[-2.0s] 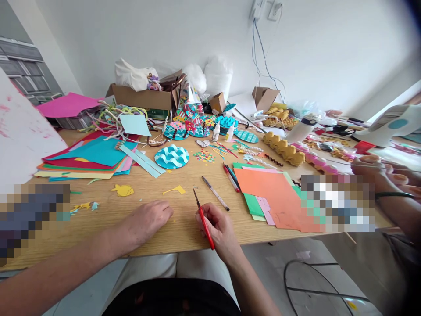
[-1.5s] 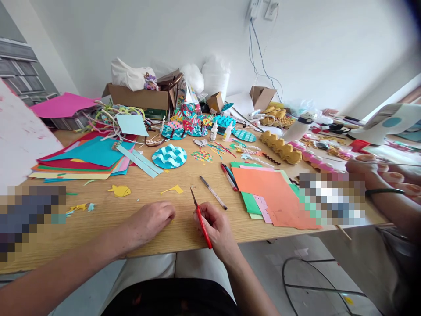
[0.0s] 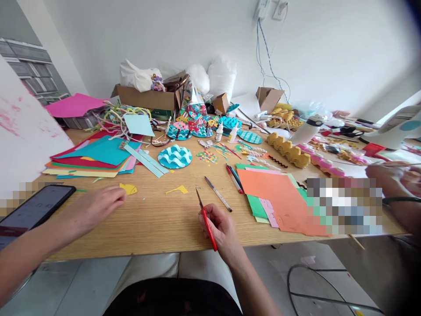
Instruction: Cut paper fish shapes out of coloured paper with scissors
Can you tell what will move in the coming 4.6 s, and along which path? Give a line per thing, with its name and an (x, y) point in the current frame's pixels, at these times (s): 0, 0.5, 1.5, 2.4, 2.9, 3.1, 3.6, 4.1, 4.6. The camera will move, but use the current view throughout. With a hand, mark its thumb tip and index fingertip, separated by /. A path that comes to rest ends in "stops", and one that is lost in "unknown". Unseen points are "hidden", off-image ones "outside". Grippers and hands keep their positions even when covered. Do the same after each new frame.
red-handled scissors: (207, 221) (208, 221) (207, 221) (207, 220) (207, 222) (207, 222) (219, 203) (210, 171) (186, 177)
yellow paper scrap with a thin tail: (180, 189) (180, 189) (180, 189) (180, 189) (180, 189) (180, 189) (185, 181) (193, 175) (180, 187)
left hand: (124, 199)/(119, 208) (91, 195)/(85, 205) (165, 213)/(169, 224) unknown
right hand: (199, 215)/(203, 223) (199, 214)/(202, 224) (200, 214)/(201, 223) (199, 213)/(201, 224) (200, 215)/(202, 225) (200, 214)/(201, 224) (205, 199)/(211, 201) (195, 172)/(205, 171) (188, 182)/(187, 178)

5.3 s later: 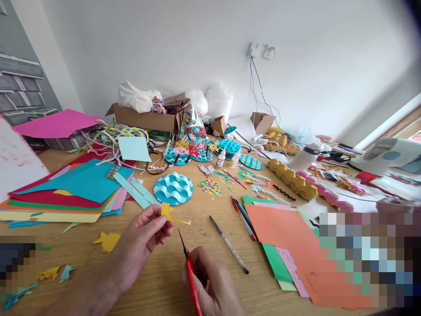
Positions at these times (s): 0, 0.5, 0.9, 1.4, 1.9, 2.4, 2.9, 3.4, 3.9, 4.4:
red-handled scissors: (190, 272) (185, 269) (195, 271) (224, 278) (203, 275) (201, 281) (200, 285) (194, 289) (193, 293) (215, 255)
yellow paper scrap with a thin tail: (168, 213) (171, 218) (173, 218) (179, 231) (182, 232) (183, 237) (182, 243) (174, 251) (169, 282) (169, 282)
left hand: (170, 217)/(165, 215) (180, 226)/(176, 222) (182, 224)/(177, 222) (184, 228)/(177, 228) (186, 227)/(183, 231) (188, 234)/(185, 240) (188, 242)/(183, 245) (182, 238)/(183, 237) (183, 247)/(178, 253) (190, 251)/(179, 265)
right hand: (183, 269)/(192, 281) (179, 258)/(187, 271) (187, 262)/(195, 277) (210, 273)/(221, 288) (196, 266)/(203, 279) (192, 269)/(197, 281) (192, 272)/(198, 286) (192, 279)/(199, 291) (193, 289)/(199, 300) (197, 257)/(202, 251)

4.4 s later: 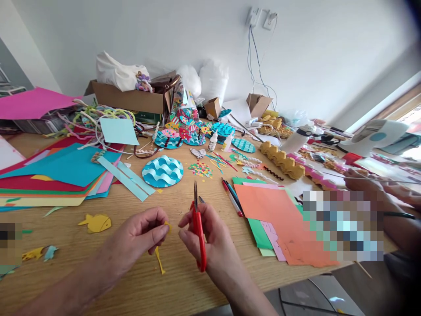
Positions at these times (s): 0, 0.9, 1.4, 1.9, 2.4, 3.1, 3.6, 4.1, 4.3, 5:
red-handled scissors: (198, 228) (183, 268) (180, 275) (180, 275) (181, 278) (182, 279) (182, 280) (182, 284) stops
tiny yellow paper piece: (169, 228) (156, 226) (163, 236) (164, 237) (163, 238) (158, 234) (157, 232) (163, 241) (162, 240) (158, 238)
left hand: (174, 226)/(163, 240) (160, 224)/(162, 233) (166, 230)/(168, 241) (167, 232)/(168, 243) (167, 234)/(167, 243) (165, 233)/(163, 242) (162, 232)/(161, 238) (168, 242)/(164, 252) (165, 240)/(162, 250) (163, 237)/(159, 245)
right hand: (180, 231)/(186, 225) (174, 254)/(182, 265) (172, 264)/(179, 271) (173, 265)/(181, 273) (172, 265)/(184, 279) (173, 266)/(185, 282) (173, 270)/(184, 284) (173, 269)/(183, 282) (174, 271)/(184, 285) (173, 273)/(184, 287)

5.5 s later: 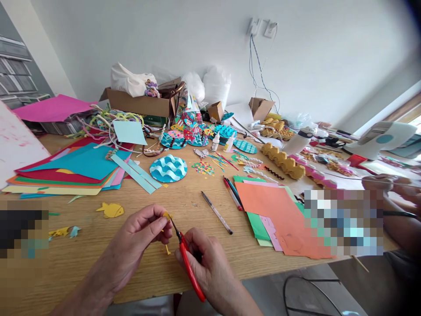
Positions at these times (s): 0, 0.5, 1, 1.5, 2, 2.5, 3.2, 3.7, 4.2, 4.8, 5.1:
red-handled scissors: (185, 259) (187, 260) (187, 261) (187, 261) (187, 261) (187, 262) (187, 263) (187, 264) (194, 246) (207, 241) (224, 236)
tiny yellow paper piece: (167, 216) (169, 221) (168, 220) (168, 219) (170, 226) (171, 228) (168, 225) (167, 224) (159, 221) (193, 193) (205, 184)
left hand: (171, 218)/(170, 227) (172, 223)/(172, 233) (170, 221)/(169, 229) (167, 219)/(166, 225) (171, 224)/(170, 234) (172, 225)/(170, 234) (169, 222)/(166, 232) (167, 221)/(165, 230) (161, 219)/(157, 227) (200, 181)/(198, 182) (209, 183)/(206, 184)
right hand: (178, 249)/(186, 259) (179, 249)/(187, 260) (180, 250)/(189, 263) (180, 250)/(189, 263) (179, 252)/(186, 262) (179, 252)/(187, 263) (180, 253)/(190, 265) (180, 254)/(190, 266) (182, 242)/(193, 248) (197, 242)/(202, 241) (211, 234)/(215, 233)

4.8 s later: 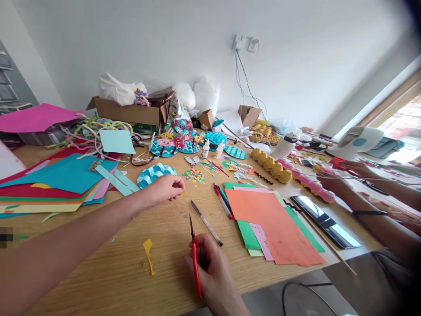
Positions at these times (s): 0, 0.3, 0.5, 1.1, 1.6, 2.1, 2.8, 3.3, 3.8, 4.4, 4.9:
red-handled scissors: (195, 256) (212, 250) (225, 223) (210, 220) (196, 231) (187, 237) (177, 274) (175, 271) (174, 269) (175, 270) (175, 272)
tiny yellow paper piece: (181, 204) (193, 194) (198, 205) (194, 219) (181, 233) (174, 241) (163, 225) (168, 226) (169, 225) (167, 228) (164, 228)
left hand: (189, 191)/(187, 192) (198, 192)/(195, 193) (200, 205)/(196, 205) (194, 214)/(189, 227) (184, 236)/(177, 244) (174, 241)/(170, 254) (164, 224)/(163, 233) (169, 224)/(169, 234) (172, 224)/(171, 233) (170, 226)/(172, 233) (169, 227)/(168, 234)
right hand: (184, 258)/(189, 257) (198, 248)/(204, 246) (209, 223)/(215, 220) (195, 219)/(203, 215) (182, 232)/(190, 229) (176, 244)/(183, 238) (169, 264)/(175, 269) (169, 259)/(170, 264) (171, 255)/(172, 264) (171, 258)/(177, 270) (171, 260)/(179, 273)

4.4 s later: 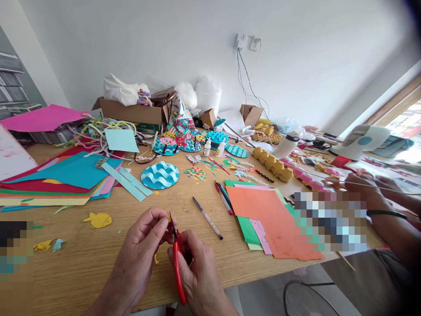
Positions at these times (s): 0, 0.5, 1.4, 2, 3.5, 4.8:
red-handled scissors: (177, 258) (177, 260) (177, 266) (177, 263) (187, 226) (175, 260)
tiny yellow paper piece: (169, 219) (166, 219) (166, 223) (168, 225) (169, 230) (156, 223)
left hand: (172, 217)/(174, 224) (171, 218)/(171, 224) (171, 221)/(171, 230) (171, 223)/(172, 231) (171, 232)/(169, 244) (160, 223)/(160, 231)
right hand: (173, 247)/(178, 258) (173, 249)/(180, 261) (170, 254)/(177, 263) (172, 253)/(179, 263) (169, 233)/(181, 224) (169, 249)/(174, 256)

